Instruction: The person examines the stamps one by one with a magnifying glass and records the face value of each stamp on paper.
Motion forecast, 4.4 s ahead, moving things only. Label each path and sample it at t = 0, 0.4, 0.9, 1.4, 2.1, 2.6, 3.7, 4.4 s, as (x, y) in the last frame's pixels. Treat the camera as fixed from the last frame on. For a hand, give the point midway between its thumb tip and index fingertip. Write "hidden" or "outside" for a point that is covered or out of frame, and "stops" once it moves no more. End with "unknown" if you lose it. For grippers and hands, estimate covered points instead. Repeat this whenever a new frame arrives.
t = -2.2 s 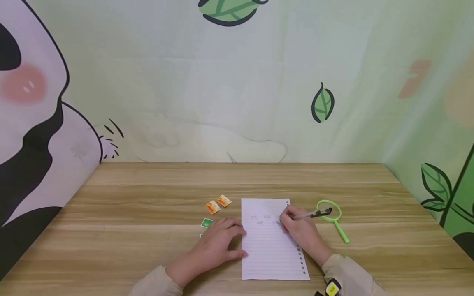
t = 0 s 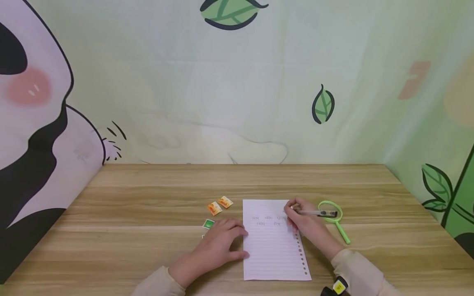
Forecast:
clear pen with black cap: (312, 213) (314, 212) (324, 207) (322, 206) (311, 217) (316, 220) (314, 238) (314, 241)
right hand: (279, 204) (281, 203) (288, 201) (298, 196) (307, 190) (307, 188) (297, 206) (295, 211)

